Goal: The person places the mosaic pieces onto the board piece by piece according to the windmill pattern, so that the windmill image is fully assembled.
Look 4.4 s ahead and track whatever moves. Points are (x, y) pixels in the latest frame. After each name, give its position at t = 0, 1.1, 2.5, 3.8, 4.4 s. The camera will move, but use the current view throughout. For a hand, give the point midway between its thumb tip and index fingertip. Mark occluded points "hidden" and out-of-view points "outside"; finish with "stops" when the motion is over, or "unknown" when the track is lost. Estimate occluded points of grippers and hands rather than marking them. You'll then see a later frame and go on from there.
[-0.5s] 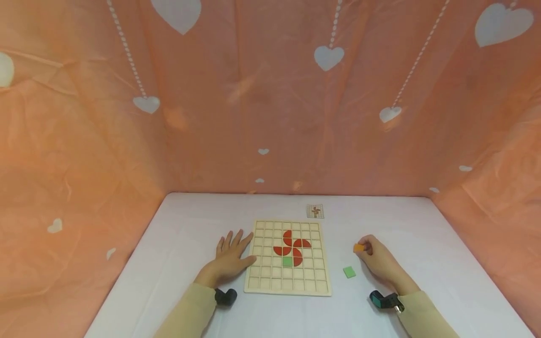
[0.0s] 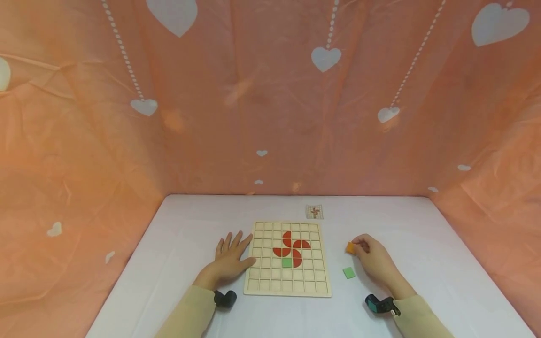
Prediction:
orange square mosaic tile: (351, 248) (294, 271) (287, 273) stops
right hand: (351, 246) (291, 268) (284, 275) (346, 270) (348, 271)

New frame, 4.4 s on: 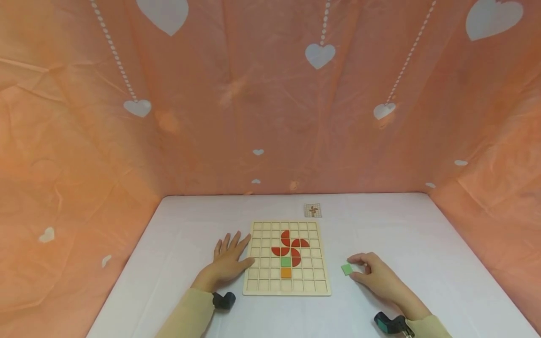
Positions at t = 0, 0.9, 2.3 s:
green square mosaic tile: (347, 269) (342, 266) (286, 283)
right hand: (347, 269) (341, 265) (283, 281)

